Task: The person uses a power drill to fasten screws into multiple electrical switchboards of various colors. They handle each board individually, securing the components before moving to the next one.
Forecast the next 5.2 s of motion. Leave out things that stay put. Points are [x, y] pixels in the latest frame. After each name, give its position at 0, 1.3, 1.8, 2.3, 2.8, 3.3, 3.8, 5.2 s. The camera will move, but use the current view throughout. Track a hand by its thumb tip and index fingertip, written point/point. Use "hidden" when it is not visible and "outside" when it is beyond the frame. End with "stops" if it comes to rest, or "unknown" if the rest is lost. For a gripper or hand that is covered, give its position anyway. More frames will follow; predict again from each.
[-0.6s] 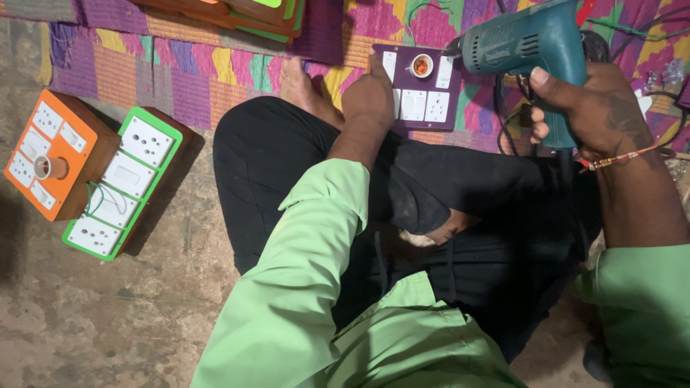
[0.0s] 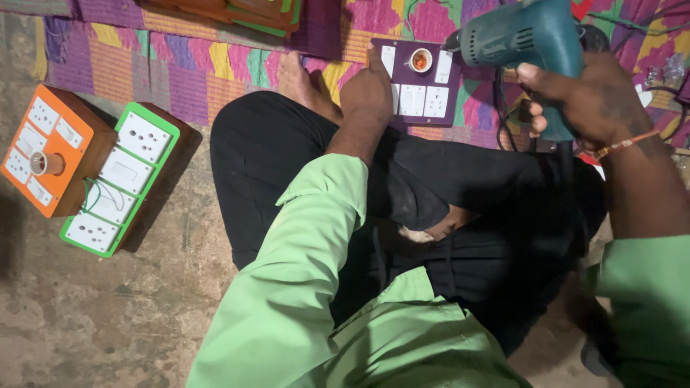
teal power drill: [528, 45] [544, 36] [477, 34] [471, 31] [468, 32] [469, 15] [474, 18] [464, 137]
left hand: [380, 81]/[365, 43] [379, 83]/[366, 42] [378, 75]/[368, 43] [382, 76]/[368, 42] [381, 78]/[370, 44] [380, 76]/[370, 42] [381, 72]/[369, 40] [386, 93]/[371, 72]
right hand: [522, 70]/[520, 79] [542, 60]/[544, 69] [479, 64]/[485, 74] [469, 57]/[477, 63] [459, 63]/[483, 75] [461, 44]/[483, 51] [469, 36]/[487, 51] [469, 167]/[469, 173]

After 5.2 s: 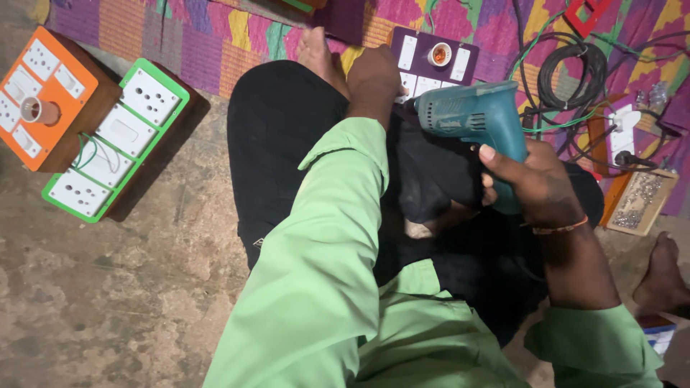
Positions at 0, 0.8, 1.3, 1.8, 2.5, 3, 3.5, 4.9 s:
teal power drill: [482, 123] [472, 105] [496, 126] [600, 175] [591, 209] [592, 208] [593, 208] [587, 207]
left hand: [398, 83]/[384, 60] [396, 72]/[367, 39] [397, 85]/[384, 67] [395, 92]/[393, 88] [400, 104]/[393, 103] [407, 104]/[398, 102] [406, 103]/[396, 102] [404, 100]/[391, 103]
right hand: [485, 152]/[482, 159] [464, 136]/[496, 161] [506, 164]/[503, 174] [586, 215]/[577, 213] [573, 241]/[564, 238] [575, 237]/[564, 235] [577, 237]/[566, 228] [569, 234]/[562, 220]

